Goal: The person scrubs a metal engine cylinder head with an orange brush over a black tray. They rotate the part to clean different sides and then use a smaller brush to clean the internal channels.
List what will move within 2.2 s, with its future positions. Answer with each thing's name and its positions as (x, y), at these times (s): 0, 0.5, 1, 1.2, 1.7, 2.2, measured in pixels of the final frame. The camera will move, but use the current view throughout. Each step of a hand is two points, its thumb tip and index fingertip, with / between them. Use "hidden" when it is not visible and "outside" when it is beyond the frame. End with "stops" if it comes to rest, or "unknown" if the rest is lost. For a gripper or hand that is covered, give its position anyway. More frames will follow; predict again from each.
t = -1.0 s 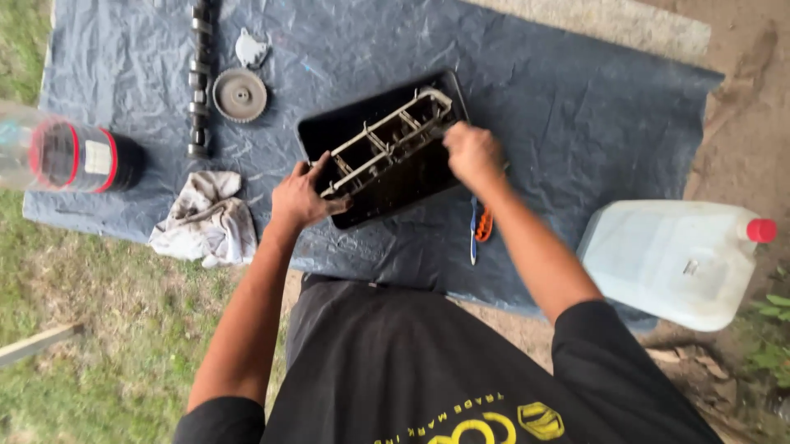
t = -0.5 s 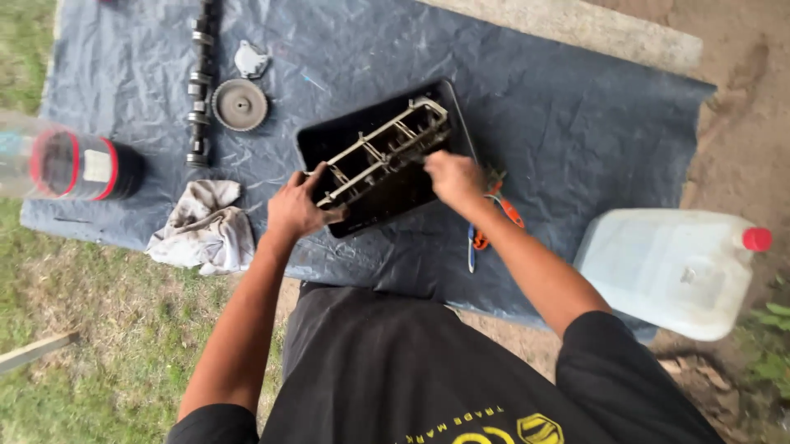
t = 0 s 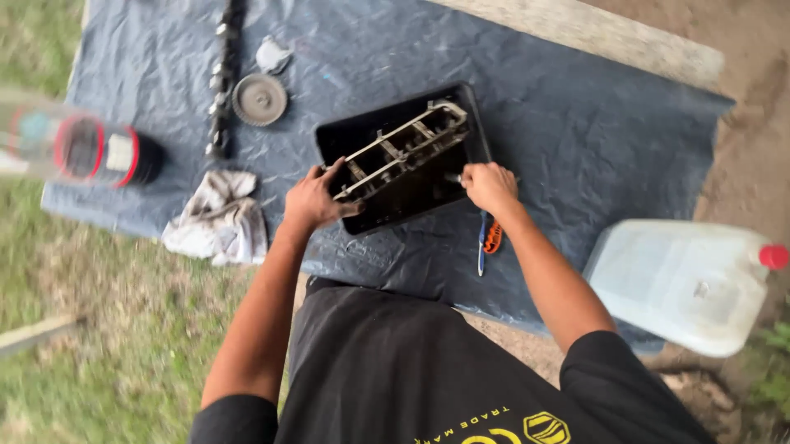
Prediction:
small dark scrubbing brush: (453, 179) (374, 203) (430, 178) (426, 154) (453, 144) (454, 136)
right hand: (466, 180)/(467, 183) (385, 210)/(376, 211) (442, 186)/(443, 185) (438, 162)/(439, 160) (462, 149)/(466, 152) (465, 145)/(466, 145)

